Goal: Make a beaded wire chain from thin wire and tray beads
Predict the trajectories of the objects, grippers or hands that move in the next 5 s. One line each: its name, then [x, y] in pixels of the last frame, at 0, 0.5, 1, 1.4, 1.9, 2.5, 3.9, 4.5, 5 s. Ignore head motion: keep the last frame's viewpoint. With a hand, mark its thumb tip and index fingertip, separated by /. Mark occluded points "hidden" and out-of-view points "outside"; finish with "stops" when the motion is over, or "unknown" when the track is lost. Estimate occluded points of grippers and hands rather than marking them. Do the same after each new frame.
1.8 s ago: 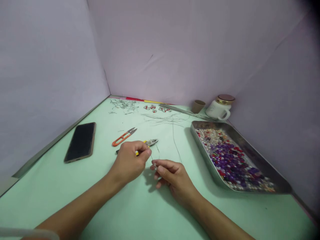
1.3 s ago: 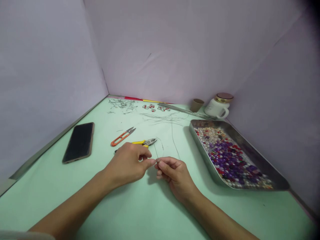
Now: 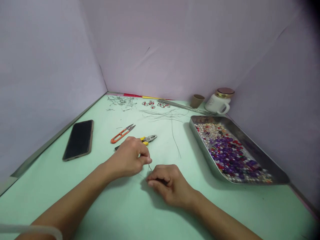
thin wire with bead cluster: [151, 171] [150, 170] [156, 160] [158, 160] [157, 168] [157, 177] [156, 159] [159, 163] [160, 172]
left hand: [150, 156]/[148, 162] [147, 159]/[155, 164] [149, 157]/[151, 162] [153, 159]/[151, 165] [147, 147]/[149, 143] [162, 170]/[157, 172] [152, 157]/[155, 162] [155, 161]/[160, 158] [157, 166]/[168, 151]
right hand: [151, 180]/[147, 184] [151, 173]/[151, 177] [156, 159]/[158, 162] [159, 160]/[159, 163] [158, 170]/[157, 173] [156, 183]/[159, 185] [158, 159]/[157, 158] [160, 163]/[161, 167] [163, 173]/[162, 176]

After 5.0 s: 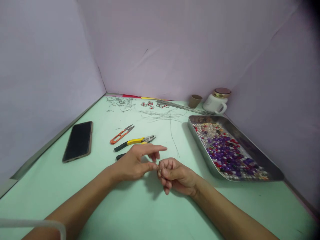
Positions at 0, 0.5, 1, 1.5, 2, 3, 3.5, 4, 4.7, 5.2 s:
thin wire with bead cluster: [159, 171] [161, 158] [159, 162] [155, 165] [153, 168] [156, 160] [156, 159] [157, 160] [156, 158] [156, 156]
left hand: [156, 166]/[167, 150] [157, 159]/[162, 160] [147, 140]/[149, 137] [154, 152]/[156, 148] [147, 147]/[141, 152] [157, 157]/[157, 162] [158, 159]/[158, 163] [157, 158]/[156, 162] [155, 156]/[152, 159] [154, 154]/[150, 157]
right hand: [162, 172]/[162, 175] [163, 161]/[162, 163] [160, 165]/[160, 167] [152, 169]/[155, 171] [153, 172]/[155, 172] [157, 161]/[156, 163] [157, 160]/[156, 158] [157, 161]/[158, 159] [157, 160]/[157, 163] [159, 159]/[157, 158]

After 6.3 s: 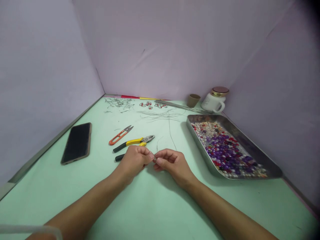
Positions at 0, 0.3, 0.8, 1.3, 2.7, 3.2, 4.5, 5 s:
thin wire with bead cluster: [154, 159] [154, 157] [155, 158] [154, 160] [160, 156] [163, 153] [160, 159] [158, 153]
left hand: [153, 157]/[151, 161] [153, 156]/[154, 160] [153, 157]/[155, 161] [151, 156]/[153, 155] [141, 143]/[130, 152] [145, 139]/[140, 151] [160, 157]/[159, 162] [158, 155]/[159, 158]
right hand: [156, 159]/[155, 157] [155, 159]/[155, 157] [156, 158]/[154, 159] [154, 161]/[154, 167] [160, 154]/[161, 156] [165, 152]/[162, 152] [161, 151]/[160, 151] unknown

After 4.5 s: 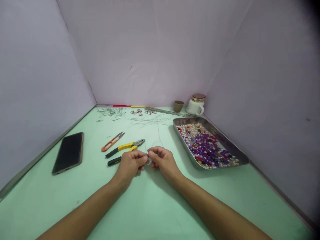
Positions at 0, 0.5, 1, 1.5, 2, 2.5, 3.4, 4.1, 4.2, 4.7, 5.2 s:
thin wire with bead cluster: [149, 159] [147, 154] [147, 154] [147, 154] [149, 155] [151, 157] [154, 162] stops
small bead: hidden hidden hidden hidden hidden [171, 129] [153, 145] stops
left hand: [149, 157]/[148, 161] [147, 156]/[148, 158] [147, 155]/[148, 159] [148, 156]/[147, 157] [148, 155]/[148, 159] [150, 159]/[150, 162] [155, 164]/[155, 167] stops

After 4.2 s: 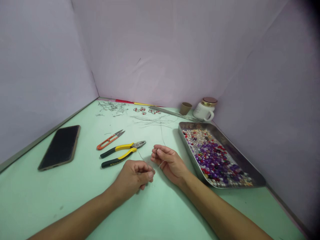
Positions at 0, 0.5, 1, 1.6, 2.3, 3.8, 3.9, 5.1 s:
thin wire with bead cluster: [154, 171] [155, 172] [154, 171] [152, 168] [144, 159] [140, 164] [140, 164] [133, 180]
small bead: [157, 150] [157, 150] [157, 149] [157, 150] [145, 156] hidden hidden hidden
left hand: [154, 173]/[153, 176] [154, 173]/[153, 177] [154, 174]/[153, 177] [153, 170]/[152, 171] [148, 160]/[141, 158] [138, 154]/[136, 158] [138, 154]/[136, 158] [134, 151]/[137, 154]
right hand: [157, 151]/[155, 147] [157, 151]/[156, 146] [157, 151]/[156, 146] [158, 151]/[156, 148] [146, 163]/[144, 158] [141, 165]/[139, 166] [140, 165]/[139, 167] [133, 185]/[136, 193]

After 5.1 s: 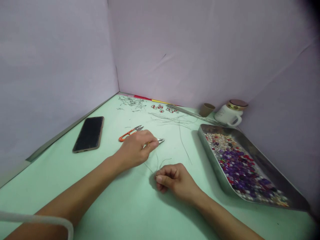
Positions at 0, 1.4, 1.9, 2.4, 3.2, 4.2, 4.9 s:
thin wire with bead cluster: [156, 175] [165, 161] [165, 161] [165, 161] [166, 162] [165, 161] [169, 167]
left hand: [158, 146]/[159, 150] [157, 152]/[157, 155] [164, 158]/[159, 140] [164, 161]/[166, 153] [165, 160]/[168, 164] [165, 160]/[164, 165] [166, 163]/[167, 168]
right hand: [156, 179]/[158, 187] [166, 161]/[165, 163] [166, 161]/[164, 164] [168, 162]/[165, 165] [166, 161]/[165, 163] [167, 161]/[166, 162] [171, 157]/[172, 164]

